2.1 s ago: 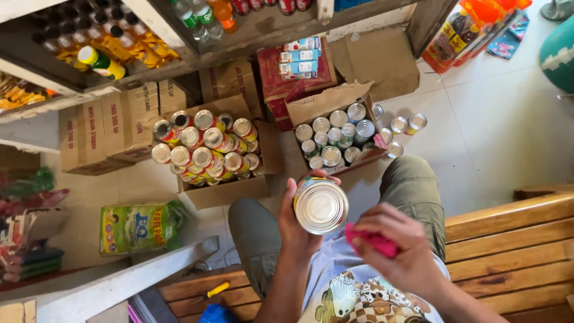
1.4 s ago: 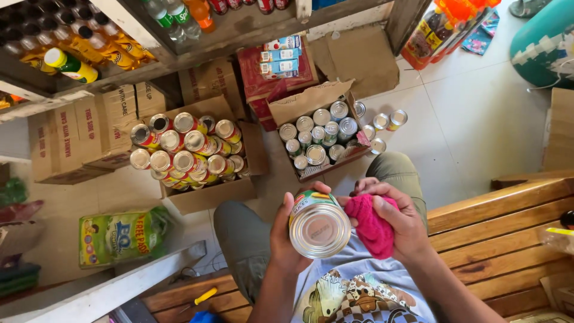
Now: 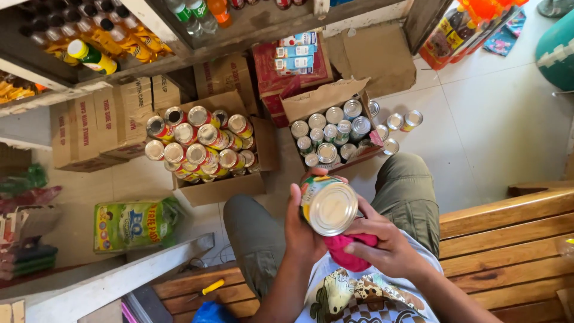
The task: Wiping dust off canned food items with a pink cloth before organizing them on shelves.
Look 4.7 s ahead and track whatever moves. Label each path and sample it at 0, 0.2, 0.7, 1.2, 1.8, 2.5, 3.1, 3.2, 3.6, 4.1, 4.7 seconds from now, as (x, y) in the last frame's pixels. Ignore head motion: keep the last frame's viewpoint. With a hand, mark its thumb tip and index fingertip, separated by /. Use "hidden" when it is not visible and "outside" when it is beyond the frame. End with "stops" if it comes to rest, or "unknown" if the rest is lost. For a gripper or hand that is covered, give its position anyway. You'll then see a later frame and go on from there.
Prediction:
pineapple slices can with green label: (329, 205) (324, 208) (308, 196) (318, 204) (333, 204) (337, 214) (324, 203) (332, 204) (332, 206) stops
pink cloth: (350, 250) (358, 249) (346, 255) (374, 224) (343, 240) (362, 223) (358, 236) (349, 244) (366, 229) (368, 227) (359, 237)
left hand: (292, 187)/(321, 174) (285, 189)/(317, 174) (274, 181)/(302, 163) (282, 188)/(311, 171) (304, 192)/(332, 178) (308, 194)/(336, 182) (296, 191)/(323, 172) (304, 191)/(330, 175) (305, 191)/(329, 175) stops
right hand: (347, 251)/(339, 235) (350, 248)/(342, 234) (337, 250)/(336, 239) (356, 226)/(357, 200) (336, 236)/(327, 223) (347, 216)/(348, 203) (350, 231)/(348, 224) (342, 244)/(338, 234) (356, 224)/(356, 219) (357, 220)/(359, 216) (353, 232)/(353, 226)

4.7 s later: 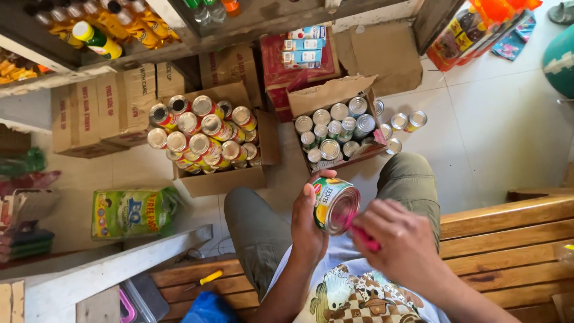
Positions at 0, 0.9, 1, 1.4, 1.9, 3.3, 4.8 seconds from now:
pineapple slices can with green label: (335, 205) (341, 218) (334, 216) (335, 210) (321, 208) stops
pink cloth: (362, 236) (371, 221) (369, 219) (353, 239) (341, 246) (349, 208) (343, 238)
left hand: (308, 189)/(332, 174) (325, 202)/(341, 188) (315, 201)/(333, 186) (316, 198)/(334, 184) (302, 197)/(318, 181) (293, 193)/(313, 178) (291, 189)/(316, 176)
right hand: (357, 230)/(357, 224) (353, 220)/(358, 210) (358, 217)/(360, 209) (339, 238)/(336, 228) (332, 249)/(324, 235) (334, 206)/(332, 195) (334, 235)/(326, 222)

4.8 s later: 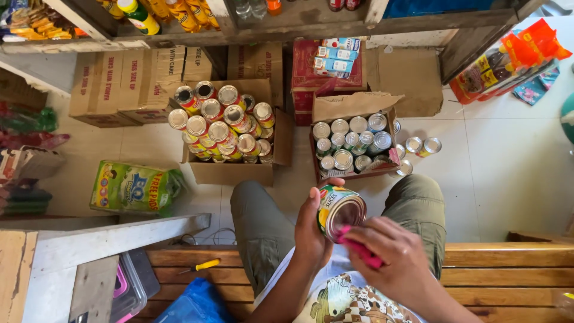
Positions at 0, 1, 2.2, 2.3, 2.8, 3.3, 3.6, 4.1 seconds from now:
pineapple slices can with green label: (340, 213) (341, 210) (334, 214) (337, 219) (342, 222) stops
pink cloth: (361, 249) (351, 242) (353, 256) (357, 244) (366, 249) (360, 248) (352, 251) (554, 193)
left hand: (315, 191)/(341, 182) (317, 195)/(342, 186) (302, 194)/(332, 183) (308, 198)/(337, 188) (316, 200)/(344, 192) (315, 201)/(343, 194) (312, 199)/(340, 191) (317, 208)/(342, 198)
right hand: (352, 244)/(346, 229) (341, 242)/(338, 226) (342, 254)/(340, 237) (347, 239)/(349, 224) (348, 243)/(346, 230) (346, 236)/(349, 229) (345, 244)/(341, 234) (538, 148)/(543, 156)

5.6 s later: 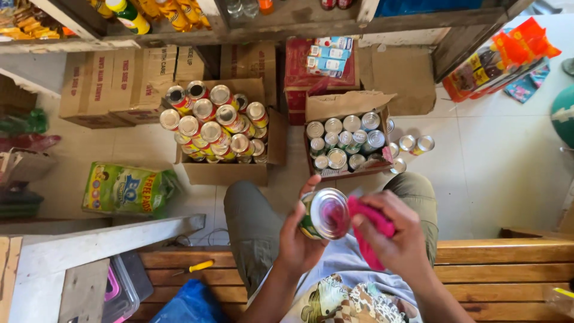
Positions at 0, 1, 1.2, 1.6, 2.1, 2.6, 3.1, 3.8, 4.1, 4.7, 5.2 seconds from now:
pineapple slices can with green label: (324, 214) (326, 216) (329, 213) (330, 209) (332, 214) (325, 199) (319, 200) (324, 202) (323, 204) (326, 212) (330, 210)
pink cloth: (370, 230) (355, 236) (340, 245) (349, 225) (350, 217) (335, 234) (352, 221) (371, 229) (360, 226) (363, 217) (362, 230)
left hand: (301, 207)/(320, 177) (304, 197)/(327, 189) (305, 194)/(330, 187) (313, 196)/(332, 184) (313, 195)/(331, 186) (301, 186)/(326, 173) (296, 184)/(322, 171) (296, 178)/(325, 173) (296, 184)/(323, 174) (302, 194)/(326, 181) (308, 192)/(330, 180)
right hand: (354, 222)/(357, 206) (346, 231)/(345, 220) (330, 237)/(331, 227) (338, 226)/(341, 209) (341, 219)/(336, 202) (330, 227)/(323, 212) (344, 221)/(337, 201) (357, 222)/(362, 202) (346, 229)/(345, 205) (348, 214)/(350, 202) (347, 223)/(347, 215)

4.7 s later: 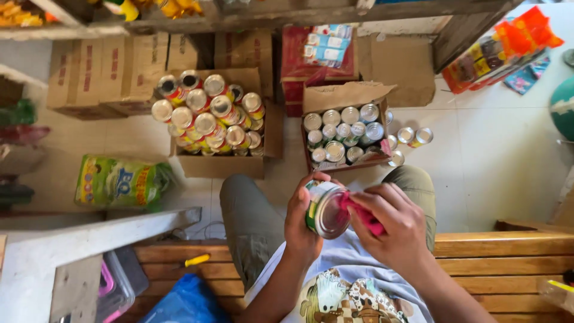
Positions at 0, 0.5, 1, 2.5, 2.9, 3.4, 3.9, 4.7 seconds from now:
pineapple slices can with green label: (326, 208) (330, 207) (338, 210) (339, 212) (338, 213) (340, 213) (340, 215) (344, 220)
pink cloth: (363, 214) (363, 227) (353, 241) (354, 247) (373, 234) (373, 234) (374, 232) (362, 231)
left hand: (301, 190)/(326, 177) (307, 188)/(330, 176) (315, 189)/(339, 181) (318, 188)/(345, 187) (316, 188)/(343, 186) (321, 189)/(346, 187) (321, 189)/(346, 188) (327, 196)/(352, 194)
right hand: (348, 211)/(350, 198) (347, 220)/(347, 212) (341, 233)/(339, 222) (345, 243)/(341, 231) (362, 228)/(359, 220) (364, 229)/(359, 220) (363, 229)/(360, 223) (345, 226)/(347, 220)

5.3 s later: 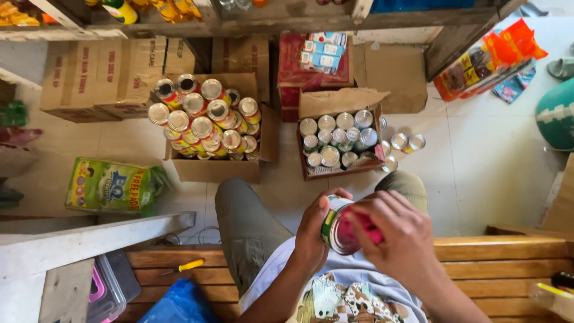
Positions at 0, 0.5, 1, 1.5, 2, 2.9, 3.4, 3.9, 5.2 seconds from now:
pineapple slices can with green label: (342, 224) (333, 220) (333, 218) (331, 219) (325, 219) (328, 223) (322, 215) (322, 215) (344, 223)
pink cloth: (365, 228) (360, 231) (364, 225) (389, 233) (372, 229) (371, 232) (364, 230) (365, 229) (364, 225)
left hand: (323, 198)/(347, 195) (311, 195)/(339, 191) (315, 192)/(341, 190) (308, 190)/(340, 191) (299, 191)/(335, 190) (305, 193)/(337, 194) (293, 189)/(328, 183) (292, 188)/(327, 182) (330, 194)/(353, 196)
right hand: (351, 220)/(352, 215) (347, 228)/(348, 220) (350, 223)/(351, 209) (384, 212)/(382, 205) (378, 204)/(372, 199) (367, 202)/(366, 196) (371, 208)/(364, 205) (370, 217)/(366, 210) (349, 226)/(346, 215)

